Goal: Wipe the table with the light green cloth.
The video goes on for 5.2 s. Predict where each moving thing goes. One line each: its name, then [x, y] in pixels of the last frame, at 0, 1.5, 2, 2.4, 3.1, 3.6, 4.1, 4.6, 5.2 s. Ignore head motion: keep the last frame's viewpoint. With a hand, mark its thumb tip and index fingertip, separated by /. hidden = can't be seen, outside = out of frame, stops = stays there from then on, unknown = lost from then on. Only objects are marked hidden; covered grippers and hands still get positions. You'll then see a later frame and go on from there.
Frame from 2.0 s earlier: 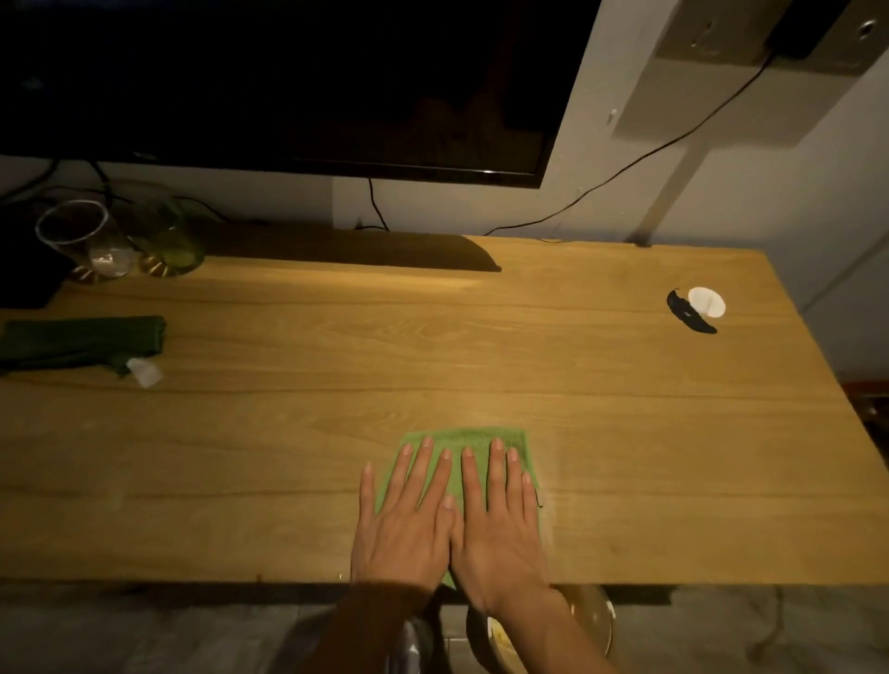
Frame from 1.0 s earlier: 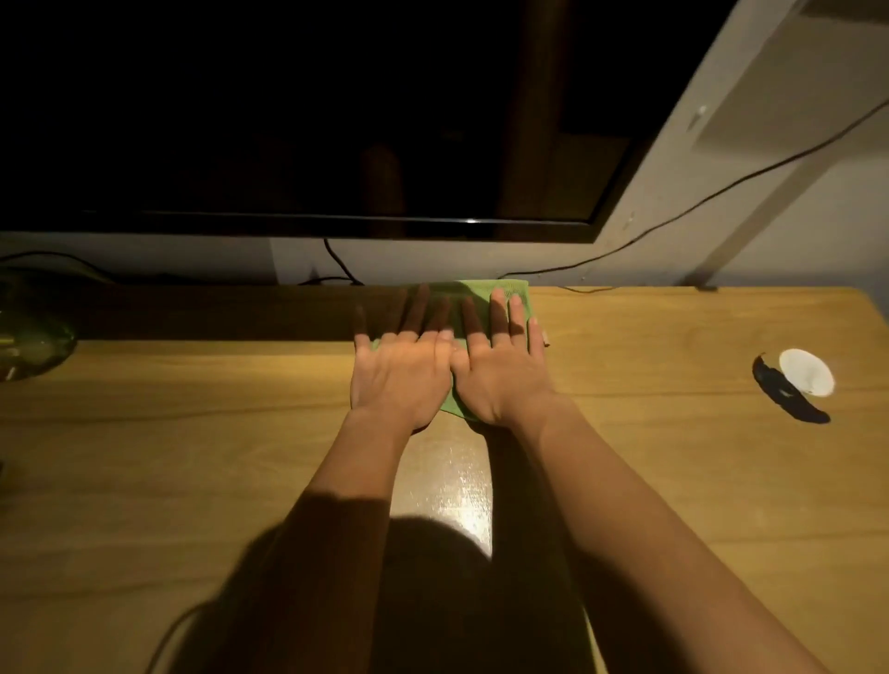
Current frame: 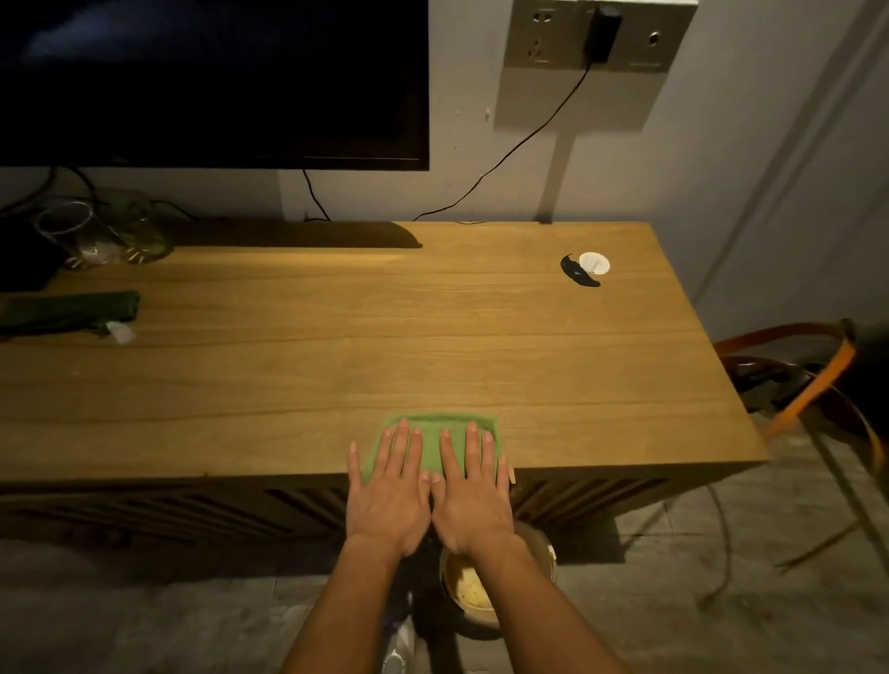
light green cloth: [433, 466] [447, 258] [466, 374] [491, 443] [484, 324] [486, 246] [496, 278] [561, 441] [548, 387]
left hand: [423, 465]/[411, 422] [444, 248]/[435, 228] [460, 366]/[447, 336] [484, 443]/[466, 406] [479, 315]/[467, 292] [484, 236]/[474, 217] [492, 269]/[481, 249] [553, 440]/[531, 403] [544, 382]/[524, 350]
right hand: [436, 467]/[450, 426] [452, 249]/[460, 230] [472, 367]/[480, 337] [495, 442]/[504, 405] [490, 316]/[497, 292] [493, 237]/[499, 219] [504, 272]/[509, 251] [569, 440]/[570, 402] [555, 380]/[558, 348]

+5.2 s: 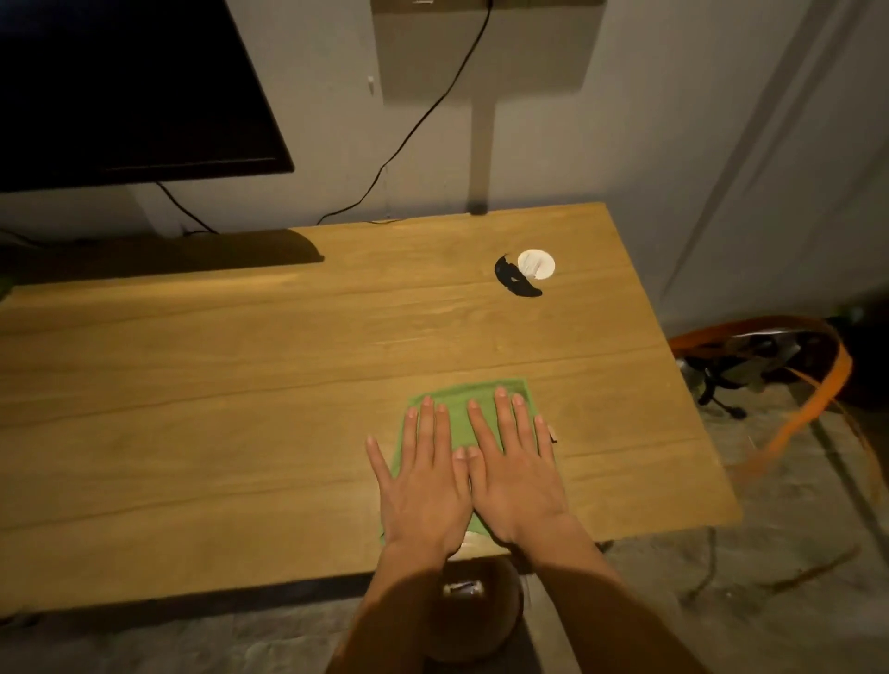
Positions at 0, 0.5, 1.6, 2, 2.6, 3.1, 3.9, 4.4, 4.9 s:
light green cloth: [465, 452] [449, 268] [531, 494] [552, 498] [528, 291] [518, 241] [540, 328] [641, 541] [654, 512]
left hand: [459, 447]/[435, 402] [442, 255]/[432, 230] [525, 493]/[499, 442] [549, 507]/[519, 451] [521, 279]/[505, 251] [512, 226]/[499, 204] [533, 320]/[517, 289] [639, 552]/[609, 491] [646, 514]/[622, 458]
right hand: [473, 443]/[480, 395] [457, 257]/[464, 229] [539, 490]/[541, 437] [548, 498]/[559, 446] [534, 279]/[539, 249] [525, 225]/[529, 200] [548, 319]/[553, 285] [650, 548]/[654, 486] [658, 509]/[668, 454]

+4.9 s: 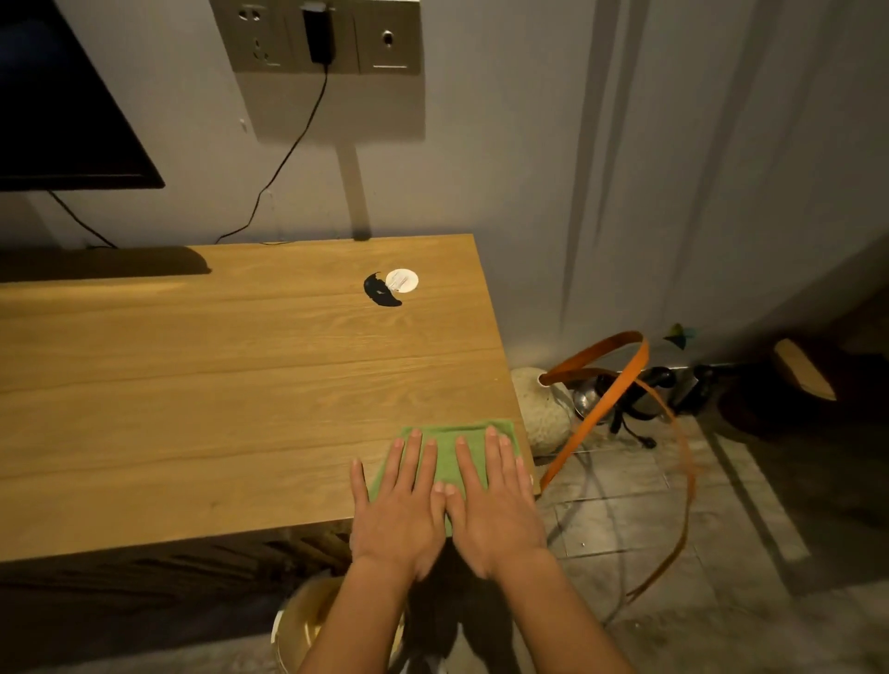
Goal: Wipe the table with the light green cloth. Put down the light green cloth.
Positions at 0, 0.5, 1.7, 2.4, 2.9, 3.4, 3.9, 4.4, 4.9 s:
light green cloth: [449, 479] [441, 305] [456, 431] [338, 494] [16, 530] outside outside outside outside
left hand: [438, 479]/[427, 432] [437, 293]/[431, 271] [451, 419]/[440, 381] [330, 503]/[321, 452] outside outside outside outside outside
right hand: [452, 476]/[468, 428] [450, 295]/[461, 271] [467, 417]/[478, 378] [346, 500]/[366, 448] [34, 575]/[39, 525] outside outside outside outside

